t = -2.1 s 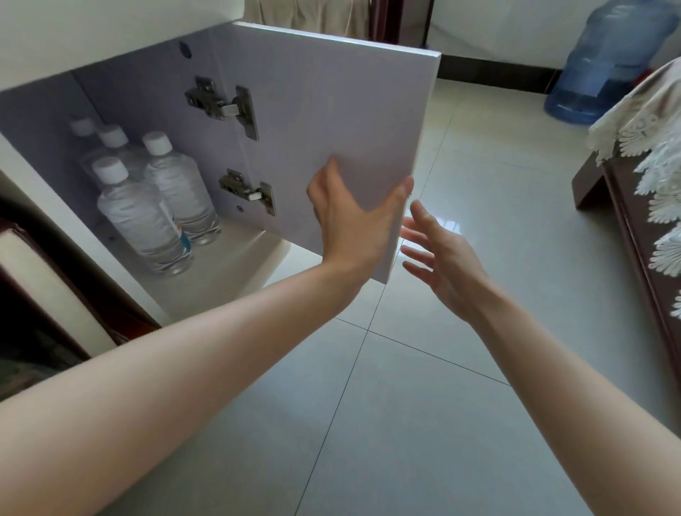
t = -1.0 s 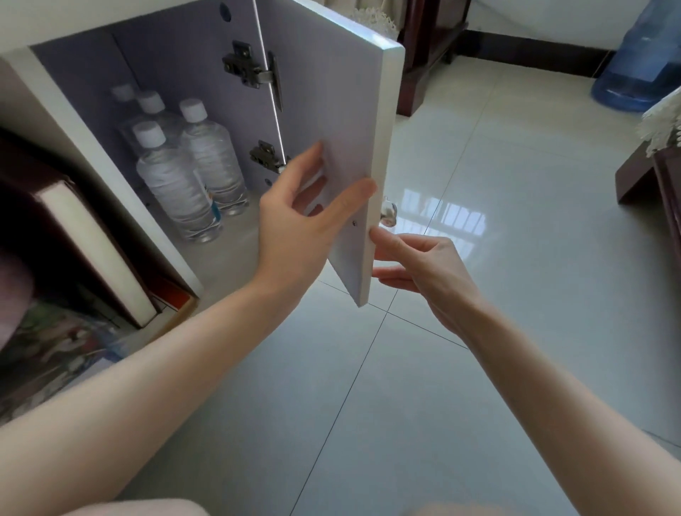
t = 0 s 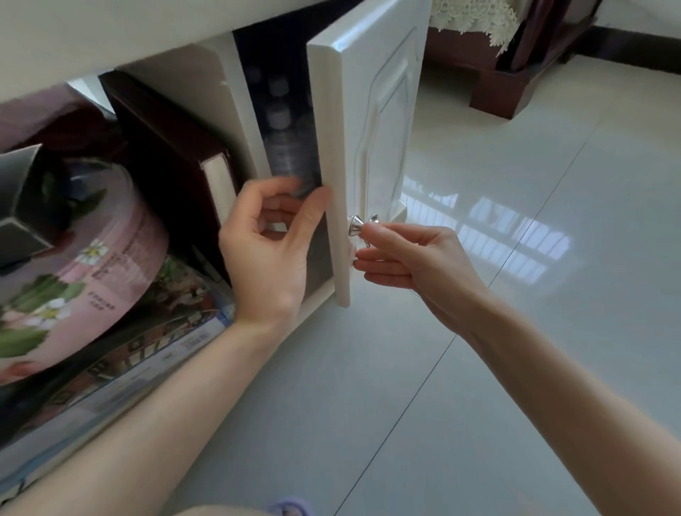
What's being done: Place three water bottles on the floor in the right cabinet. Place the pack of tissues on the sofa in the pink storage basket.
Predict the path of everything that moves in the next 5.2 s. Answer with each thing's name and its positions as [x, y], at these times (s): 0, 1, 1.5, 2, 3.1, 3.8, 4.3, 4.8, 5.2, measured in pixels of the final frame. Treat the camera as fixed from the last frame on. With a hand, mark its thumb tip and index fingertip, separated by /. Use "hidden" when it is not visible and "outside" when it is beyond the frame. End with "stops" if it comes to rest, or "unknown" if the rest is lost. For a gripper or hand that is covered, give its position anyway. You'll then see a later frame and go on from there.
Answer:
white cabinet door: [375, 138] [336, 130] [334, 131] [340, 130] hidden hidden hidden hidden hidden
left hand: [322, 187]/[306, 184] [270, 156]/[245, 164] [269, 158]/[252, 167] [304, 184]/[300, 194] unknown
right hand: [365, 234]/[352, 240] [289, 202]/[291, 220] [292, 204]/[295, 215] [363, 211]/[356, 219] unknown

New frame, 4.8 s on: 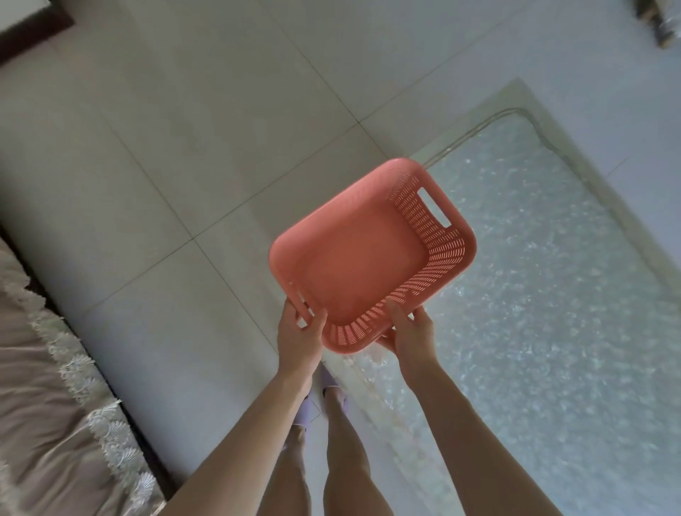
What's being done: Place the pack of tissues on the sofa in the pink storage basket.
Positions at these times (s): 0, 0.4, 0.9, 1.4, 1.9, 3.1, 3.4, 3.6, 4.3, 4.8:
pink storage basket: [370, 255] [313, 218] [108, 170] outside outside outside outside outside outside outside
left hand: [329, 301]/[320, 286] [256, 280]/[232, 263] outside outside outside outside outside outside outside outside
right hand: [386, 301]/[386, 296] [322, 256]/[320, 256] [53, 168]/[59, 165] outside outside outside outside outside outside outside

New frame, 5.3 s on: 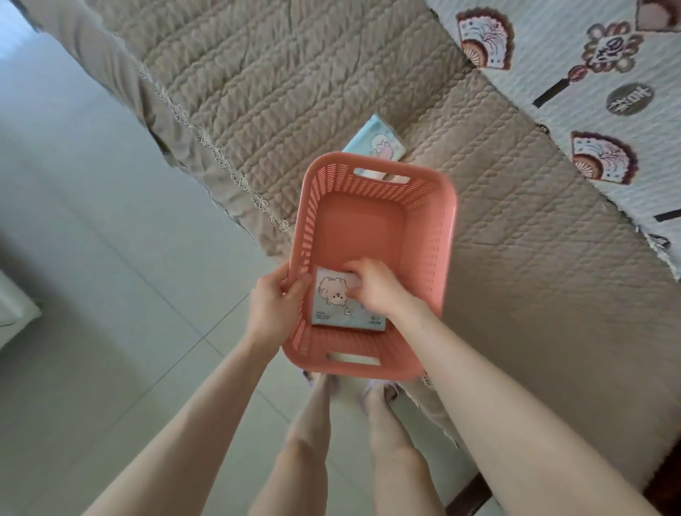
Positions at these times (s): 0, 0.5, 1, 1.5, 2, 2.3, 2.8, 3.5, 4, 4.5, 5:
pink storage basket: [367, 264] [279, 210] [235, 181] [246, 156] [236, 151] [201, 148] [126, 111] [36, 86] [18, 83] outside outside
blue tissue pack with puppy print: [349, 300] [276, 234] [276, 234] [276, 234] [276, 234] [276, 234] [276, 234] hidden hidden hidden hidden
blue tissue pack with peach print: [376, 143] [376, 143] [376, 143] [373, 163] [367, 154] [351, 123] [243, 164] [235, 211] [240, 220] [214, 178] [214, 178]
left hand: [307, 272]/[311, 279] [226, 233]/[235, 234] [193, 208]/[199, 211] [210, 185]/[216, 196] [198, 188]/[203, 186] [161, 183]/[168, 180] [73, 146]/[87, 145] outside outside outside outside
right hand: [347, 292]/[343, 263] [325, 192]/[338, 161] [360, 158]/[373, 151] [352, 160]/[377, 163] [362, 141]/[381, 122] [338, 97]/[339, 62] [159, 102]/[148, 55] [114, 135]/[97, 126] [93, 139]/[73, 144] outside outside

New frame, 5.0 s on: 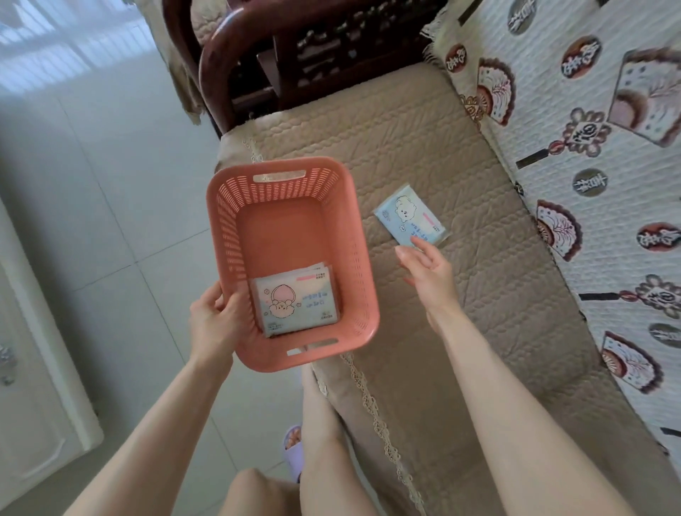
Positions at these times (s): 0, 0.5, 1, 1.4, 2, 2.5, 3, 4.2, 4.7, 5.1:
pink storage basket: [293, 263] [318, 210] [315, 208] [292, 206] [210, 194] [105, 158] [45, 105] outside outside outside
blue tissue pack with puppy print: [410, 219] [410, 219] [404, 236] [401, 229] [305, 187] [226, 247] [210, 238] [191, 81] stops
left hand: [245, 280]/[254, 284] [278, 223]/[285, 226] [273, 221]/[276, 224] [247, 224]/[257, 223] [159, 206]/[165, 205] [52, 182]/[59, 178] outside outside outside outside
right hand: [396, 250]/[408, 237] [404, 224]/[422, 217] [402, 225]/[417, 209] [416, 205]/[417, 198] [288, 139]/[282, 123] [127, 179]/[119, 180] [90, 162]/[86, 152] outside outside outside

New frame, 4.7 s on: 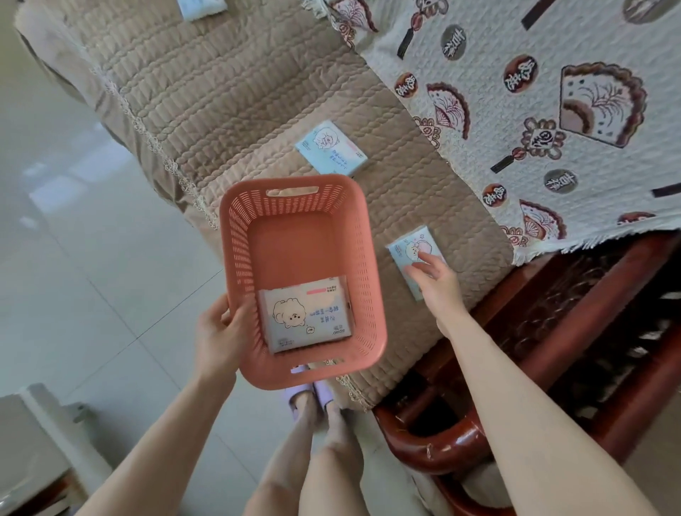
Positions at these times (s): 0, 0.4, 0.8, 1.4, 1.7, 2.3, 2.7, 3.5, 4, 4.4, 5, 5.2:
pink storage basket: [302, 281] [324, 281] [332, 282] [305, 291] [275, 291] [217, 319] [188, 310] [187, 205] [201, 138] [194, 121] [84, 90] [32, 74]
blue tissue pack with peach print: [418, 261] [417, 261] [415, 263] [417, 233] [321, 247] [273, 279] [105, 117] stops
blue tissue pack with cat print: [331, 150] [331, 150] [331, 150] [331, 150] [331, 150] [331, 150] [331, 150] [331, 150] [336, 162] [347, 183] [278, 114] [253, 100]
left hand: [256, 297]/[263, 300] [281, 300]/[287, 309] [290, 302]/[298, 308] [258, 311]/[268, 310] [221, 314]/[232, 314] [159, 343]/[169, 336] [137, 335]/[141, 328] [137, 219]/[145, 216] [154, 152]/[160, 151] [150, 135]/[156, 127] [30, 100]/[34, 91] outside
right hand: [404, 266]/[415, 252] [414, 268]/[434, 252] [413, 267]/[426, 248] [425, 218]/[428, 211] [303, 234]/[306, 217] [228, 272]/[212, 265] [183, 270]/[186, 228] [281, 153]/[301, 137] [296, 132]/[325, 122] [326, 142]/[328, 128] [206, 32]/[214, 15] [157, 6]/outside

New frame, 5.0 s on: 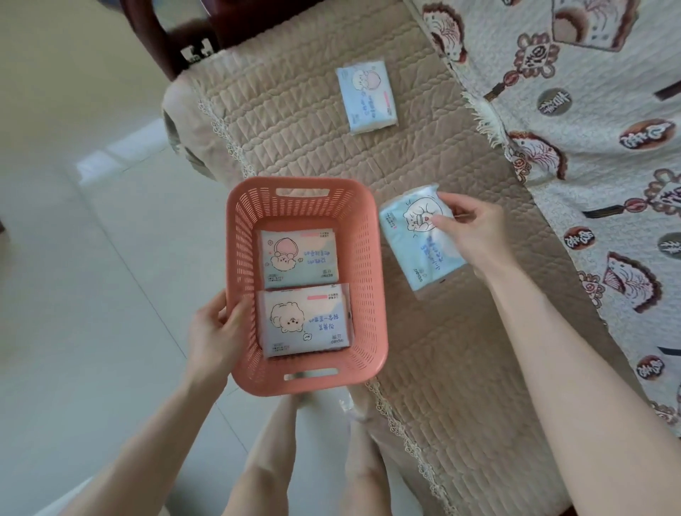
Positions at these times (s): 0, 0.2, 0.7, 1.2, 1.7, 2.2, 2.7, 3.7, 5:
pink storage basket: [305, 285] [256, 266] [208, 240] [200, 235] [210, 217] [234, 170] [245, 103] [216, 70] outside
blue tissue pack with cat print: [425, 236] [391, 215] [308, 193] [245, 267] [247, 275] [285, 278] stops
blue tissue pack with peach print: [367, 96] [367, 96] [367, 96] [367, 96] [367, 96] [367, 96] [367, 96] [346, 60] outside
left hand: [250, 295]/[262, 292] [199, 279]/[210, 278] [149, 259]/[162, 252] [145, 253]/[150, 243] [151, 235]/[159, 230] [176, 184]/[186, 175] [194, 107]/[202, 100] [160, 77]/[168, 67] outside
right hand: [430, 218]/[437, 194] [390, 193]/[397, 167] [293, 164]/[298, 133] [207, 241]/[196, 227] [213, 253]/[199, 238] [246, 130]/[263, 100] [337, 66]/[356, 54] [348, 57]/[359, 29] outside

